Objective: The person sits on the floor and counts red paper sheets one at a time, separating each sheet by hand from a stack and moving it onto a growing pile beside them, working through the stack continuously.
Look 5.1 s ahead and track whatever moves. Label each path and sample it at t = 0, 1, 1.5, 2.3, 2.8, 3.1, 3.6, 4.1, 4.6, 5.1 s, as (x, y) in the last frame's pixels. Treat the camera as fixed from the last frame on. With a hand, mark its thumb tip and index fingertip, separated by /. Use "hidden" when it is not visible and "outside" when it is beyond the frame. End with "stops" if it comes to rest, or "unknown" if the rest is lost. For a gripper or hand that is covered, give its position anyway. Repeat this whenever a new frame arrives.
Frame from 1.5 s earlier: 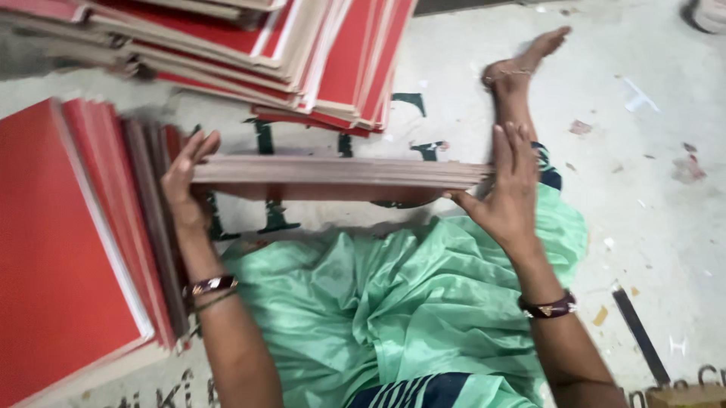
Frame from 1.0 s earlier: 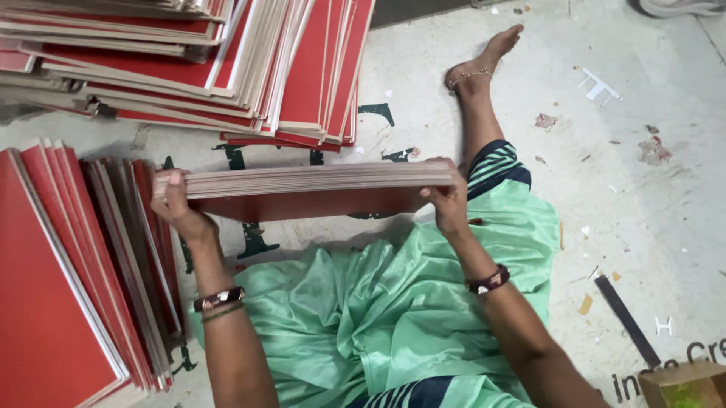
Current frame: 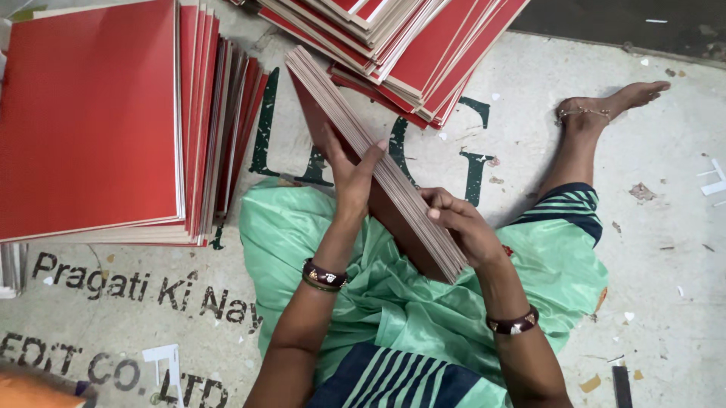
stack of red sheets: (374, 172) (352, 184) (335, 200) (344, 201) (341, 204) (335, 210) (350, 196) (345, 197) stops
red sheet: hidden (367, 169) (357, 191) (361, 196) (361, 198) (367, 178) (366, 188) (361, 189) stops
left hand: (383, 145)/(326, 121) (356, 164)/(306, 132) (336, 182)/(305, 143) (342, 179)/(306, 140) (341, 183)/(307, 143) (335, 186)/(292, 150) (353, 168)/(293, 135) (345, 173)/(290, 136) stops
right hand: (435, 211)/(436, 218) (413, 225)/(401, 207) (394, 246)/(381, 225) (321, 140)/(313, 125) (324, 138)/(313, 125) (344, 124)/(333, 114) (336, 129)/(328, 122) (329, 132)/(328, 127) (330, 153)/(320, 136) (341, 157)/(325, 135)

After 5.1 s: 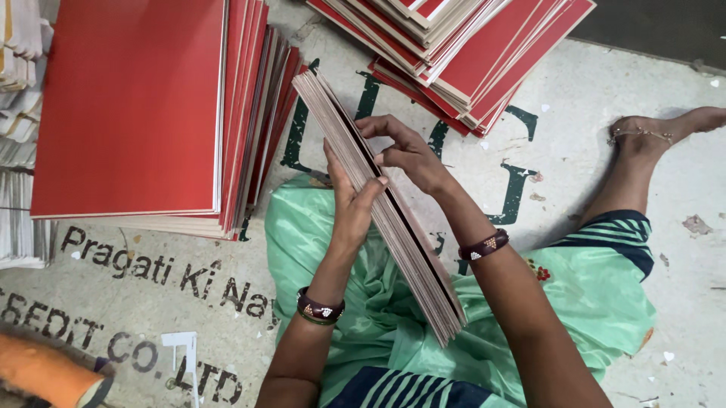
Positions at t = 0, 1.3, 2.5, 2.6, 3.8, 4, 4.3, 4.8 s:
red sheet: (397, 202) (430, 175) (495, 164) (495, 164) (495, 164) (495, 164) hidden hidden
red sheet: hidden hidden hidden hidden (403, 186) (440, 176) (451, 158) (464, 152)
right hand: (382, 161)/(368, 137) (409, 197)/(419, 129) (403, 211)/(394, 182) (405, 210)/(394, 182) (467, 241)/(467, 220) (500, 222)/(500, 200) (505, 207)/(528, 166) (408, 229)/(398, 206)

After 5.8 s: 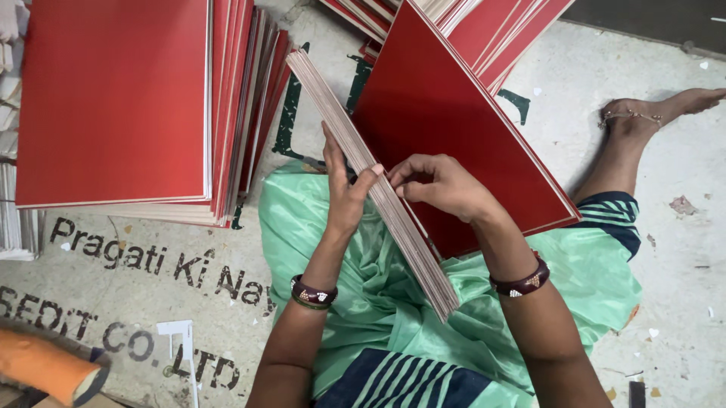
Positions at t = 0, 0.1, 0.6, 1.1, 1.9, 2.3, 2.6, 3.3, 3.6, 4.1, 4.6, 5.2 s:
stack of red sheets: (373, 185) (374, 185) (382, 181) (387, 171) (379, 177) (384, 173) (384, 174) (380, 177) (381, 177) (384, 177) (380, 180) (375, 181)
red sheet: hidden hidden hidden hidden hidden hidden hidden (448, 144) (449, 131) (453, 128) (453, 128) hidden
red sheet: hidden hidden hidden hidden hidden hidden hidden hidden hidden hidden (389, 173) (444, 149)
left hand: (378, 169)/(325, 123) (379, 169)/(326, 122) (386, 163)/(331, 117) (395, 150)/(337, 107) (382, 156)/(328, 111) (391, 153)/(336, 109) (390, 152)/(335, 108) (385, 158)/(331, 112) (389, 158)/(333, 110) (389, 156)/(336, 111) (384, 162)/(333, 112) (379, 165)/(328, 119)
right hand: (402, 191)/(393, 184) (403, 190)/(394, 184) (407, 181)/(400, 178) (411, 165)/(409, 142) (502, 115)/(490, 64) (403, 168)/(397, 158) (408, 165)/(401, 154) (494, 154)/(475, 125) (524, 114)/(534, 70) (400, 170)/(390, 156) (401, 169)/(391, 156) (486, 158)/(489, 115)

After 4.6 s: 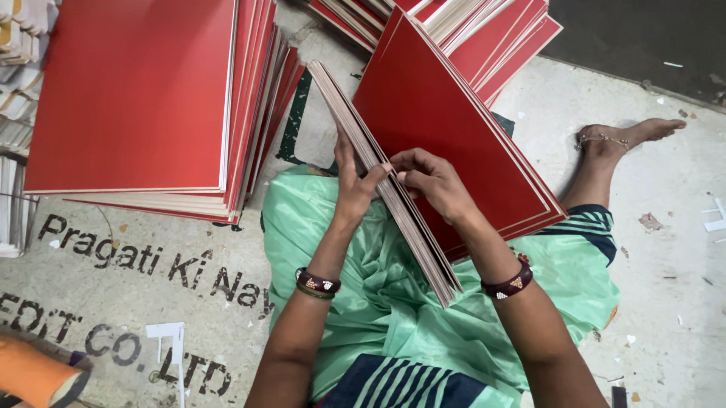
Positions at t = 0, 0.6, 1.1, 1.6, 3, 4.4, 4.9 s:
red sheet: (392, 177) (442, 157) (447, 145) (447, 145) hidden hidden hidden
right hand: (403, 174)/(393, 162) (480, 167)/(483, 128) (467, 167)/(476, 137) (412, 183)/(404, 170) (529, 190)/(536, 175) (420, 192)/(422, 171) (425, 176)/(421, 158)

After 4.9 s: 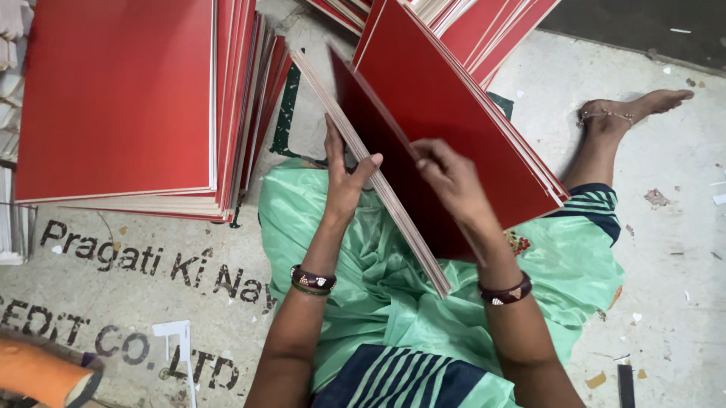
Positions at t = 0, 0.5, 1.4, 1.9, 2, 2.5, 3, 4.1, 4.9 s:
stack of red sheets: (371, 173) (374, 174) (374, 175) (367, 178) (368, 178) (375, 174) (371, 174) (373, 175) (354, 184)
red sheet: (399, 161) (457, 133) (445, 135) hidden hidden hidden hidden hidden hidden
red sheet: hidden hidden (385, 174) (422, 152) (434, 144) (443, 127) (443, 127) (443, 127) hidden
red sheet: hidden hidden hidden hidden hidden hidden hidden (392, 161) (454, 120)
left hand: (378, 159)/(329, 115) (382, 155)/(333, 112) (379, 159)/(330, 114) (374, 162)/(327, 118) (376, 160)/(328, 116) (381, 157)/(333, 112) (378, 158)/(330, 115) (381, 161)/(331, 110) (357, 174)/(314, 124)
right hand: (420, 164)/(416, 146) (518, 178)/(531, 151) (400, 177)/(389, 163) (464, 173)/(469, 152) (486, 170)/(493, 151) (412, 178)/(411, 155) (390, 177)/(383, 163) (411, 163)/(406, 144) (536, 180)/(531, 125)

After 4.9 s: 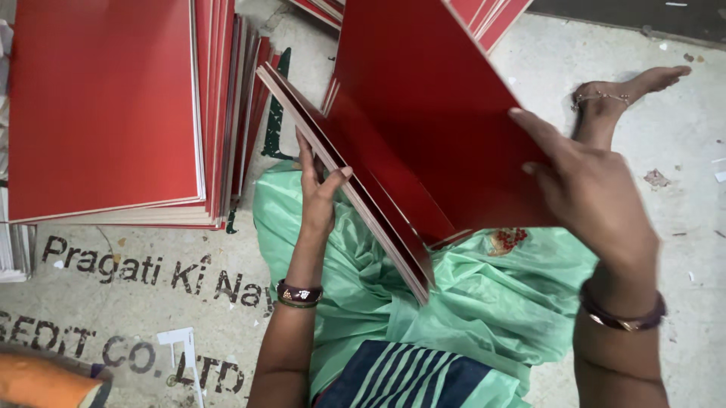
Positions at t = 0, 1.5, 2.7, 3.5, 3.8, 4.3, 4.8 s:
stack of red sheets: (346, 184) (365, 173) (357, 182) (362, 176) (361, 178) (357, 182) (360, 173)
red sheet: (442, 113) (430, 127) hidden hidden hidden hidden hidden
red sheet: hidden hidden (407, 155) (426, 124) (426, 124) hidden hidden
red sheet: hidden hidden hidden hidden (370, 178) (404, 155) (437, 124)
left hand: (348, 174)/(303, 125) (366, 159)/(320, 114) (359, 168)/(312, 124) (362, 161)/(317, 118) (361, 165)/(314, 120) (358, 167)/(312, 123) (363, 161)/(317, 118)
right hand: (527, 171)/(519, 115) (388, 187)/(382, 168) (457, 185)/(463, 184) (396, 203)/(391, 175) (389, 199)/(377, 176) (449, 175)/(452, 152) (521, 142)/(542, 94)

